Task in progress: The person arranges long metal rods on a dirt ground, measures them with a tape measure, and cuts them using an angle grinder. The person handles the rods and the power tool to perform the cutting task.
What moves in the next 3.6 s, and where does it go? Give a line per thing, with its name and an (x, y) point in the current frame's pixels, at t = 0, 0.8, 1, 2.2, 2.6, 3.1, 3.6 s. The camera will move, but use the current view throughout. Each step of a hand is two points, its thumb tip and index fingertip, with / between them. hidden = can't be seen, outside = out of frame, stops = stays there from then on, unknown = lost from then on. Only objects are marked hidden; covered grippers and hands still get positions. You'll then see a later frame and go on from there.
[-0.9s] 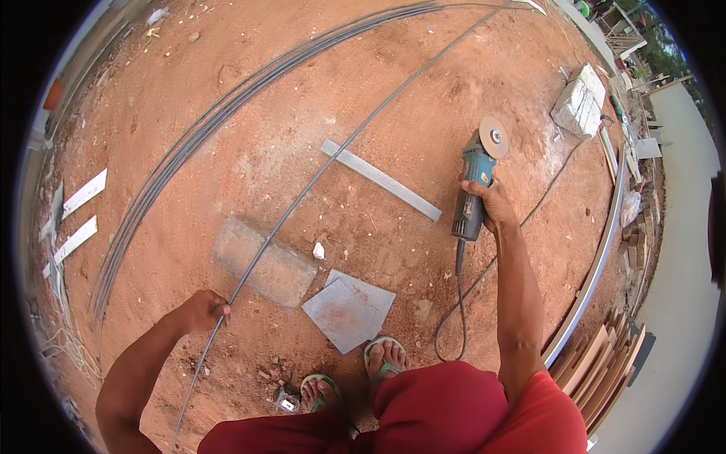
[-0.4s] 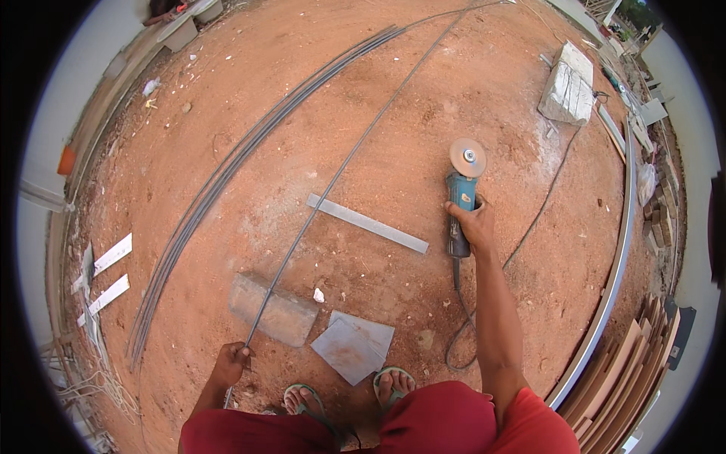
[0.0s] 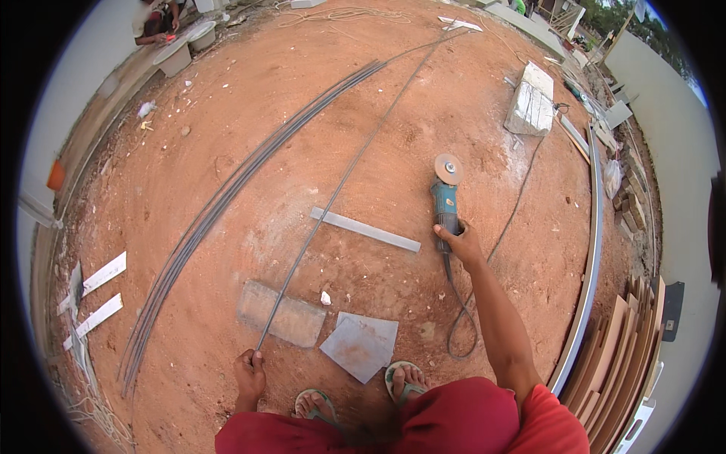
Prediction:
long notched steel rod: (281, 294) (263, 287) (173, 246) (80, 230) (290, 293) (74, 244) (284, 290)
left hand: (258, 353)/(261, 363) (237, 354)/(240, 368) (154, 342)/(162, 363) (95, 349)/(96, 348) (258, 371)/(260, 382) (94, 360)/(97, 358) (254, 369)/(256, 376)
right hand: (437, 228)/(451, 223) (324, 202)/(321, 182) (266, 148)/(271, 133) (192, 133)/(209, 118) (323, 237)/(336, 219) (197, 141)/(215, 124) (324, 228)/(333, 214)

